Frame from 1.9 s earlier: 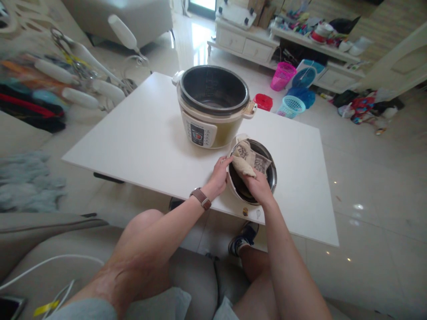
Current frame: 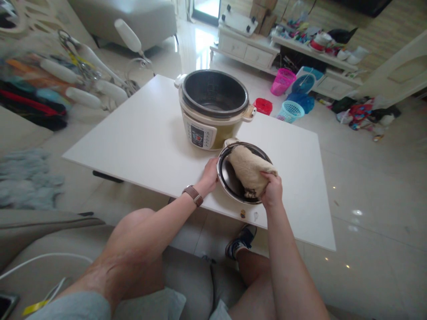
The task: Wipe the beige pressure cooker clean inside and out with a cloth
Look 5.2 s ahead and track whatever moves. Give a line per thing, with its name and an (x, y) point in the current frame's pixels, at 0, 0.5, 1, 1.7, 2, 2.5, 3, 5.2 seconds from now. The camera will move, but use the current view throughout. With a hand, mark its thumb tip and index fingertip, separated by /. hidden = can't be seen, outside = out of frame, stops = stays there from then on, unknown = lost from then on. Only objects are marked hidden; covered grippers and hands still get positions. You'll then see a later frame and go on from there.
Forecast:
beige cloth with brown floral pattern: (250, 170) (270, 166) (272, 167) (277, 164) (259, 172) (248, 179) (240, 159) hidden
round pressure cooker lid: hidden (243, 173) (243, 174) (244, 173) (239, 164) (239, 164) (239, 164) (248, 175)
right hand: (262, 173)/(260, 168) (280, 171)/(280, 165) (286, 172)/(286, 165) (294, 172)/(292, 161) (282, 168)/(273, 162) (272, 168)/(267, 163) (284, 169)/(292, 168) (275, 177)/(273, 176)

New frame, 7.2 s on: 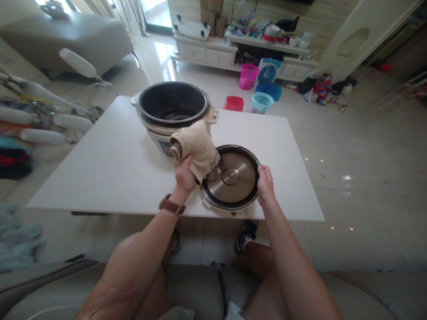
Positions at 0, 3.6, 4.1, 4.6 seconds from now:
beige cloth with brown floral pattern: (197, 149) hidden (197, 152) (211, 176)
right hand: (260, 165)/(257, 166) (253, 167)/(249, 168) (263, 173)/(259, 172) (258, 175)/(253, 173)

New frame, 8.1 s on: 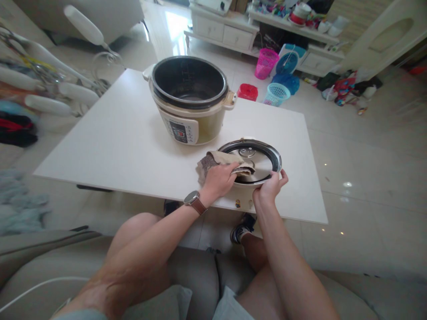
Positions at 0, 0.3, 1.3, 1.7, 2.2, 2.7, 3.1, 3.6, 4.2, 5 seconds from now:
beige cloth with brown floral pattern: (223, 164) (224, 165) (225, 168) (215, 148) (225, 170) (225, 158) (231, 167) (233, 168) (231, 167) (227, 151)
round pressure cooker lid: (250, 163) (250, 162) (246, 163) (244, 164) (241, 163) (242, 164) (241, 164) (244, 163) (247, 164) (253, 165)
left hand: (233, 172)/(239, 167) (233, 173)/(237, 169) (231, 171)/(239, 169) (211, 149)/(217, 143) (233, 171)/(241, 168) (232, 168)/(240, 160) (229, 163)/(239, 161) (240, 181)/(248, 178) (236, 182)/(246, 179) (208, 149)/(216, 147)
right hand: (272, 171)/(282, 170) (274, 165)/(278, 164) (267, 172)/(277, 166) (263, 174)/(275, 166) (261, 174)/(272, 162) (260, 174)/(272, 163) (262, 170)/(271, 162) (265, 172)/(274, 168) (269, 167)/(266, 164) (280, 169)/(287, 164)

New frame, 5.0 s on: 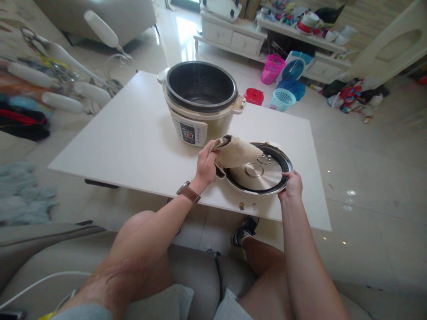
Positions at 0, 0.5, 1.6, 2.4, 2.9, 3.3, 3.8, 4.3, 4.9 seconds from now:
beige cloth with brown floral pattern: (235, 153) (241, 157) (237, 172) (239, 173) (238, 166) (241, 166) (236, 168) (233, 170) (231, 167)
left hand: (216, 151)/(223, 149) (233, 164)/(240, 158) (255, 179)/(257, 178) (252, 185)/(256, 182) (247, 174)/(252, 174) (236, 160)/(239, 166) (246, 181)/(249, 177) (245, 186)/(248, 181) (245, 176)/(249, 176)

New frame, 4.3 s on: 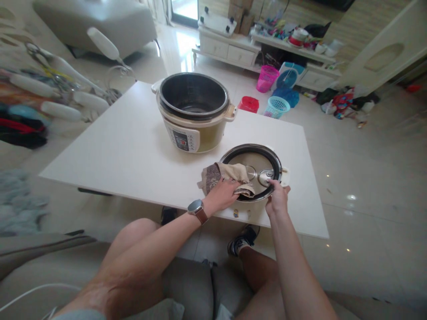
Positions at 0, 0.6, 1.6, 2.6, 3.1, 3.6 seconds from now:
beige cloth with brown floral pattern: (227, 177) (225, 174) (229, 175) (236, 180) (237, 169) (236, 169)
round pressure cooker lid: (252, 172) (251, 173) (247, 174) hidden hidden (237, 173)
left hand: (239, 193)/(242, 188) (238, 183)/(242, 183) (235, 176)/(238, 178) (233, 175)/(237, 179) (248, 178)/(252, 172) (228, 165)/(233, 167)

